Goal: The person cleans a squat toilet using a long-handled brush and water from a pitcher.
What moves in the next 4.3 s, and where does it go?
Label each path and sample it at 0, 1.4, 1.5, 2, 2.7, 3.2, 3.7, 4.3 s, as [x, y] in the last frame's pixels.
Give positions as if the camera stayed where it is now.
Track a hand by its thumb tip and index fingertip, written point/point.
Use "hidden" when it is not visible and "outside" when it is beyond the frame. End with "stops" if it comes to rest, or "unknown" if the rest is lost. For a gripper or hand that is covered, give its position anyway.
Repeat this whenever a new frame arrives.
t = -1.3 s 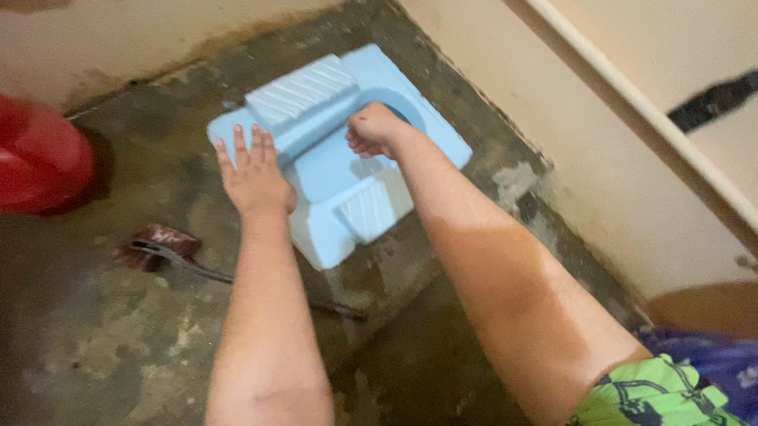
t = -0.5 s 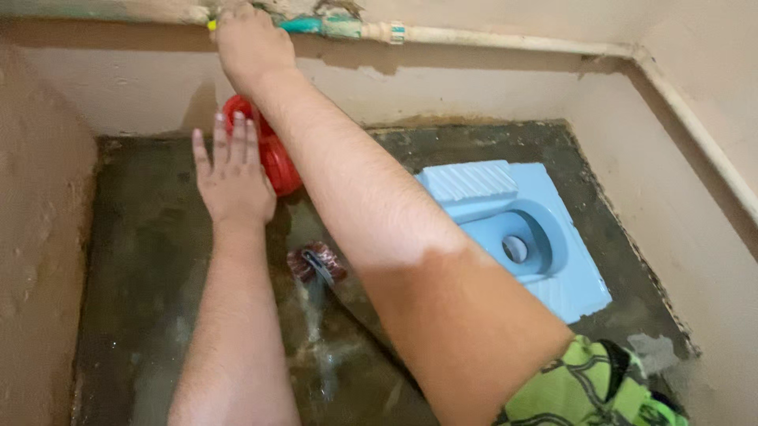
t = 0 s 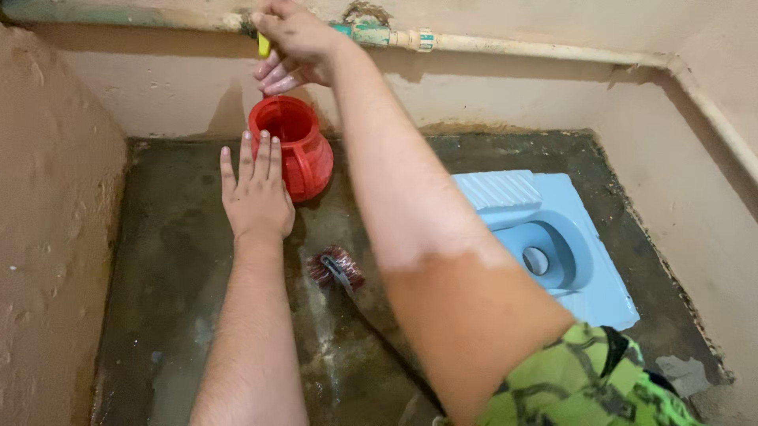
long-handled dark toilet brush: [361, 316] [381, 368] [379, 365] [388, 358] [561, 387] [607, 407] [619, 411] [551, 397]
left hand: [279, 185]/[272, 138] [358, 315]/[352, 268] [359, 320]/[354, 272] [351, 326]/[366, 267] [478, 379]/[466, 335] [479, 402]/[469, 335] [475, 405]/[471, 332] [466, 393]/[463, 336]
right hand: [253, 20]/[253, 27] [385, 350]/[397, 332] [385, 362]/[394, 343] [399, 370]/[408, 353] [567, 418]/outside outside outside outside

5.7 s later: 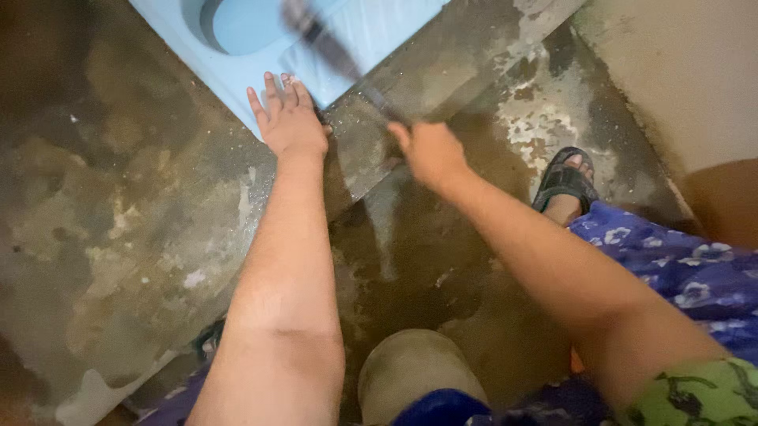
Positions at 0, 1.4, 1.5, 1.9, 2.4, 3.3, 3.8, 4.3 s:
long-handled dark toilet brush: [362, 88] [414, 51] [365, 84] [429, 48] [457, 48] [419, 43] [441, 28] [402, 95]
right hand: [392, 129]/[415, 151] [429, 100]/[442, 137] [399, 122]/[421, 145] [439, 91]/[445, 127] [461, 90]/[472, 121] [444, 88]/[456, 118] [467, 70]/[491, 100] [442, 131]/[464, 144]

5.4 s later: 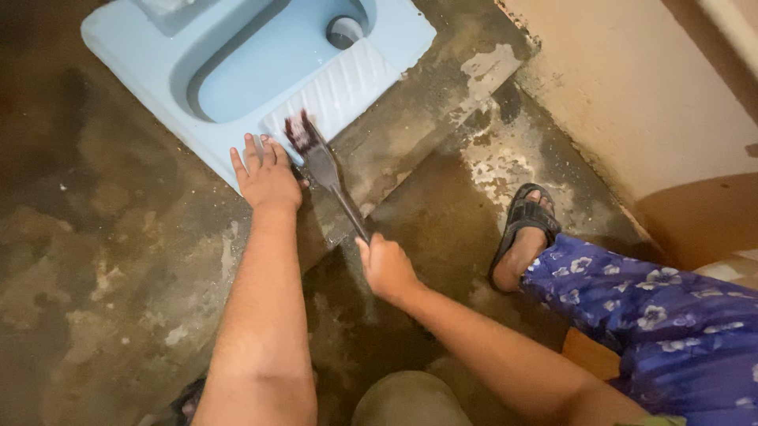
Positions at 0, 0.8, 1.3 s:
long-handled dark toilet brush: [339, 193] [333, 124] [324, 146]
right hand: [359, 236]/[373, 248] [347, 164]/[358, 189] [349, 188]/[364, 199]

